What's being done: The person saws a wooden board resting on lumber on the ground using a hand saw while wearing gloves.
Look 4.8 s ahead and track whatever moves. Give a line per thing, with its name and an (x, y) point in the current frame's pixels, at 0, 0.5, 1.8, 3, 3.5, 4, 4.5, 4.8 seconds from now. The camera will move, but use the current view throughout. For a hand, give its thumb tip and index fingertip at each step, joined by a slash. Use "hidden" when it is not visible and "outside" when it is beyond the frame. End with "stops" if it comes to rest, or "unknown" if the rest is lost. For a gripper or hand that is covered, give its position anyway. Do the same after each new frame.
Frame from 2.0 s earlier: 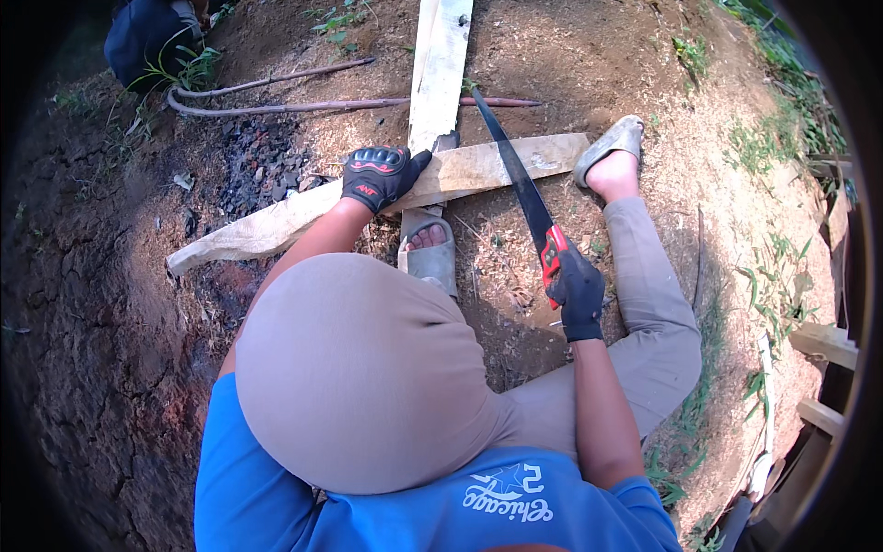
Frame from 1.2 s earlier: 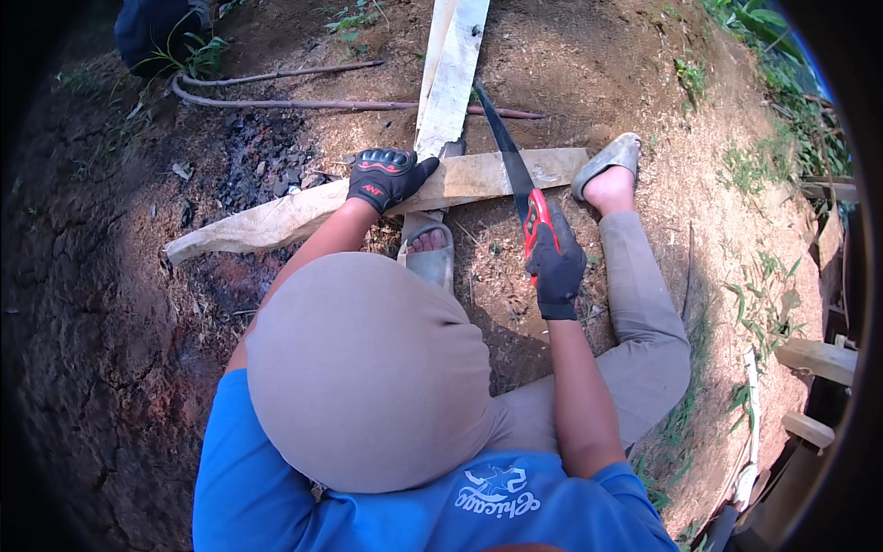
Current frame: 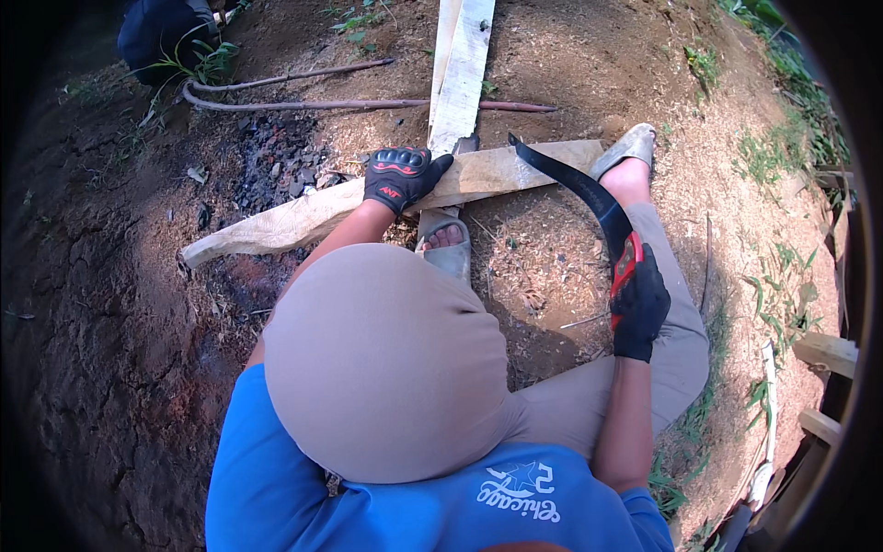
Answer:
hand saw with red handle: (607, 210) (545, 197) (584, 264) (567, 184) (548, 183) (530, 163) (529, 161) (536, 183)
long wooden board with tapered end: (393, 190) (377, 199) (390, 191) stops
right hand: (641, 278)/(641, 258) (591, 250)/(589, 228) (622, 335)/(630, 308) (624, 256)/(622, 228) (589, 233)/(589, 208) (570, 222)/(568, 202) (562, 214)/(564, 191) (570, 241)/(569, 218)

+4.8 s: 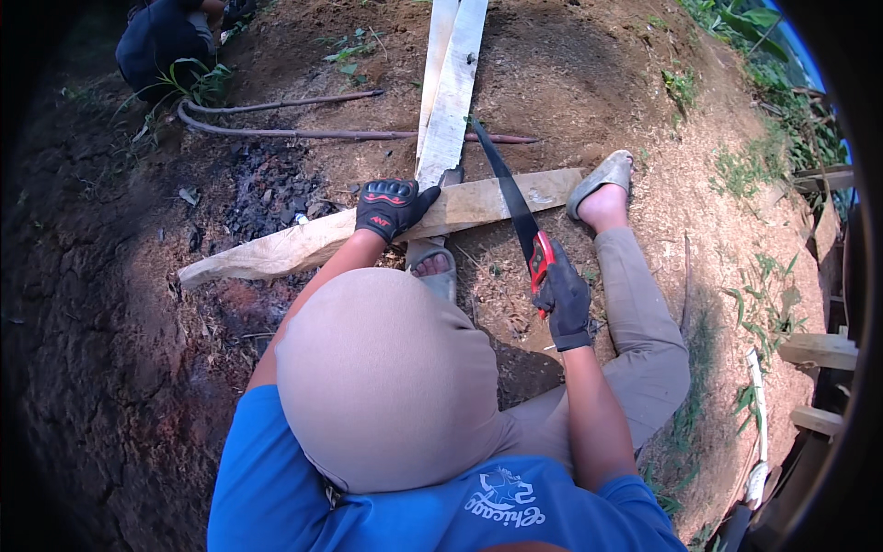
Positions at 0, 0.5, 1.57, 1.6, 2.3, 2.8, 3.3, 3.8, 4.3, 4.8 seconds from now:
hand saw with red handle: (520, 213) (516, 188) (526, 207) (524, 206) (520, 204) (539, 264) (520, 218) (524, 224) (547, 276) (522, 219)
right hand: (553, 267)/(551, 244) (542, 227)/(542, 214) (546, 238)/(546, 235) (548, 239)/(546, 238) (543, 239)/(540, 238) (569, 315)/(564, 314) (550, 254)/(545, 265) (550, 261)/(547, 266) (577, 324)/(569, 327) (544, 244)/(539, 250)

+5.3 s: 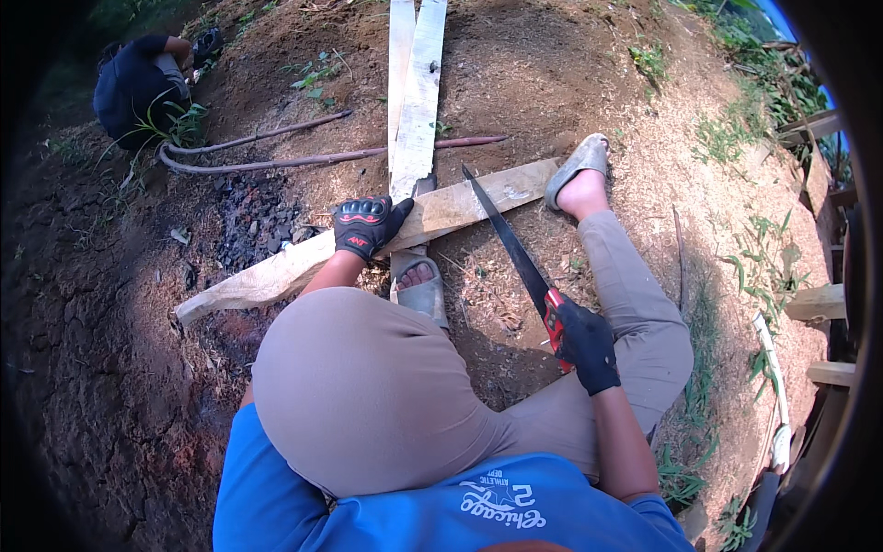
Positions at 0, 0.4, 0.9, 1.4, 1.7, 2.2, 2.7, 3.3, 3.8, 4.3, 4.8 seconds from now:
hand saw with red handle: (523, 265) (500, 227) (499, 229) (516, 252) (506, 251) (504, 247) (519, 269) (499, 202) (518, 236) (528, 271) (511, 235)
long wooden board with tapered end: (368, 236) (365, 237) (365, 239) (366, 237) (369, 236) (368, 233) (365, 238) (406, 213) (404, 213) (369, 236) (366, 232)
left hand: (405, 208)/(382, 214) (405, 206)/(381, 213) (406, 207)/(383, 213) (407, 205)/(383, 213) (406, 207)/(382, 216) (405, 205)/(381, 213) (404, 204)/(382, 212) (386, 205)/(368, 206) (392, 204)/(372, 207) (402, 204)/(378, 212) (406, 203)/(383, 212)
right hand: (558, 301)/(554, 305) (532, 262)/(530, 268) (537, 263)/(535, 275) (546, 290)/(542, 296) (539, 291)/(532, 297) (536, 288)/(531, 304) (559, 331)/(554, 314) (517, 239)/(516, 222) (534, 288)/(539, 261) (566, 331)/(566, 308) (547, 280)/(547, 259)

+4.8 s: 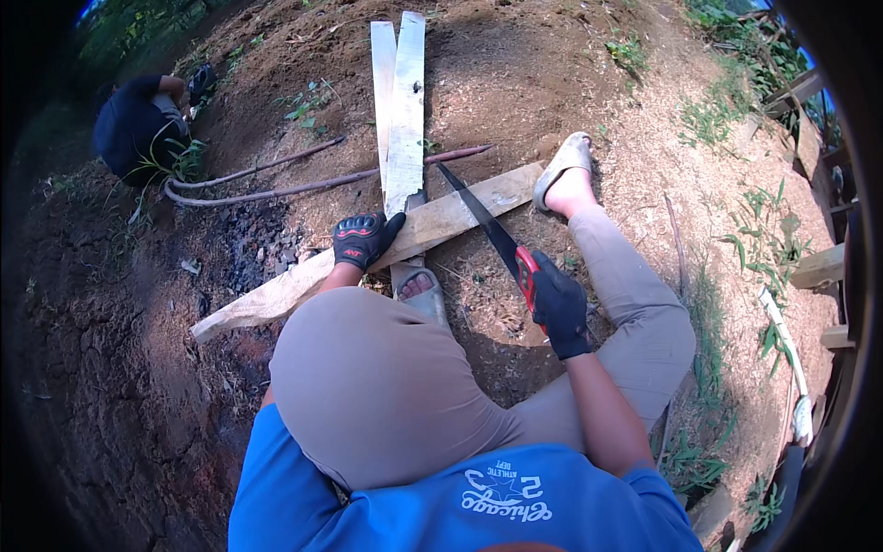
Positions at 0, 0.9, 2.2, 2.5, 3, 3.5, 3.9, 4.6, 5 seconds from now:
hand saw with red handle: (501, 240) (526, 269) (489, 224) (522, 263) (487, 227) (533, 264) (524, 276) (525, 281) (528, 285)
long wooden board with tapered end: (367, 250) (366, 257) (410, 221) (414, 226) (405, 224) (405, 222) (407, 218) (427, 212) (383, 234)
left hand: (402, 219)/(381, 230) (402, 221)/(382, 231) (383, 214)/(364, 222) (383, 215)/(364, 224) (386, 213)/(365, 224) (382, 214)/(364, 222) (387, 211)/(380, 208) (411, 203)/(397, 198) (402, 213)/(380, 222)
right hand: (539, 279)/(538, 259) (574, 310)/(572, 288) (512, 265)/(512, 247) (539, 300)/(532, 282) (505, 275)/(507, 251) (560, 317)/(562, 291) (546, 323)/(545, 298) (541, 326)/(541, 300) (553, 341)/(558, 317)

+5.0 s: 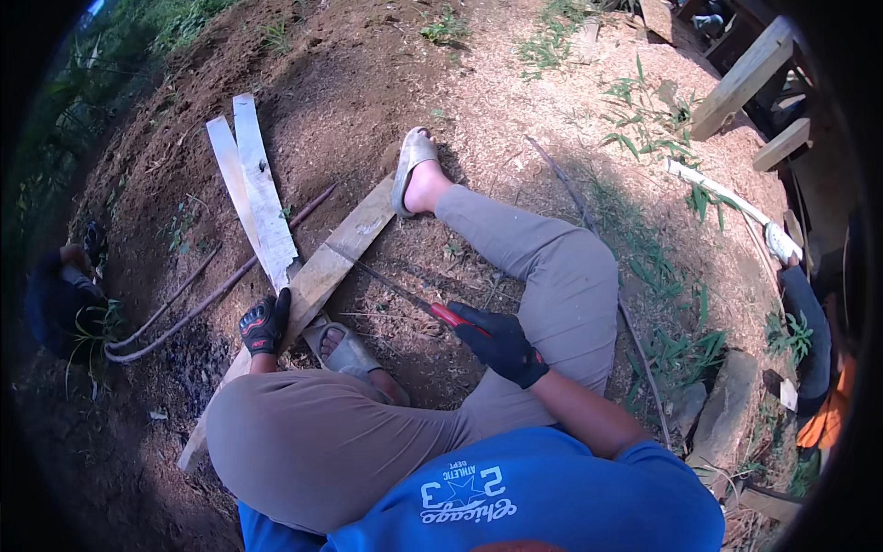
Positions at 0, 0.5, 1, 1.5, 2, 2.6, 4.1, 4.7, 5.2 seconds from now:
hand saw with red handle: (406, 295) (400, 275) (341, 248) (347, 250) (376, 277) (334, 253) (339, 256) (369, 274) (336, 255)
long wooden board with tapered end: (281, 317) (277, 337) (278, 335) (282, 330) (288, 313) (285, 316) (287, 307) stops
left hand: (285, 292)/(275, 308) (285, 301)/(276, 317) (287, 300)/(278, 315) (284, 295)/(275, 312) (279, 301)/(270, 318) (278, 305)/(268, 316) (273, 301)/(265, 315) stops
right hand: (456, 331)/(451, 306) (468, 304)/(456, 283) (379, 257)/(371, 244) (386, 263)/(381, 249) (423, 303)/(414, 280) (370, 275)/(366, 260) (364, 282)/(360, 263) (401, 301)/(390, 283) (364, 273)/(359, 265)

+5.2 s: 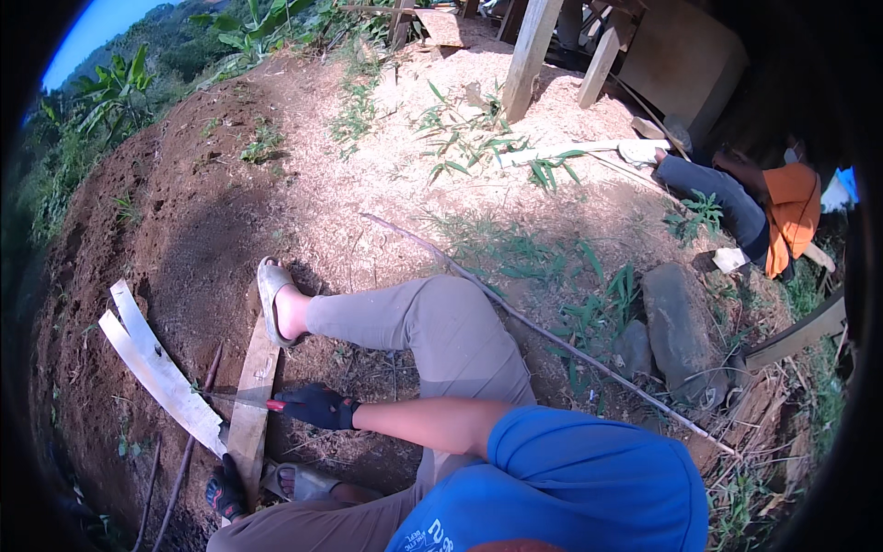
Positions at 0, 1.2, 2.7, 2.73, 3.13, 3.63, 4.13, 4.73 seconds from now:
hand saw with red handle: (252, 402) (261, 398) (272, 402) (270, 401) (307, 403) (303, 401) (283, 408) (291, 405)
long wooden board with tapered end: (241, 462) (246, 467) (244, 485) (244, 485) (245, 488) (241, 489) (229, 466) (231, 460)
left hand: (226, 459)/(227, 475) (230, 456)/(230, 472) (234, 456)/(236, 472) (234, 456)/(237, 472) (233, 456)/(235, 472) (265, 467)/(222, 457) (245, 470)/(220, 452) (244, 472)/(218, 454)
right hand: (281, 408)/(276, 401) (297, 408)/(285, 395) (316, 397)/(303, 385) (309, 394)/(296, 382) (362, 398)/(351, 389) (363, 396)/(349, 385) (332, 406)/(319, 393) (341, 403)/(333, 393)

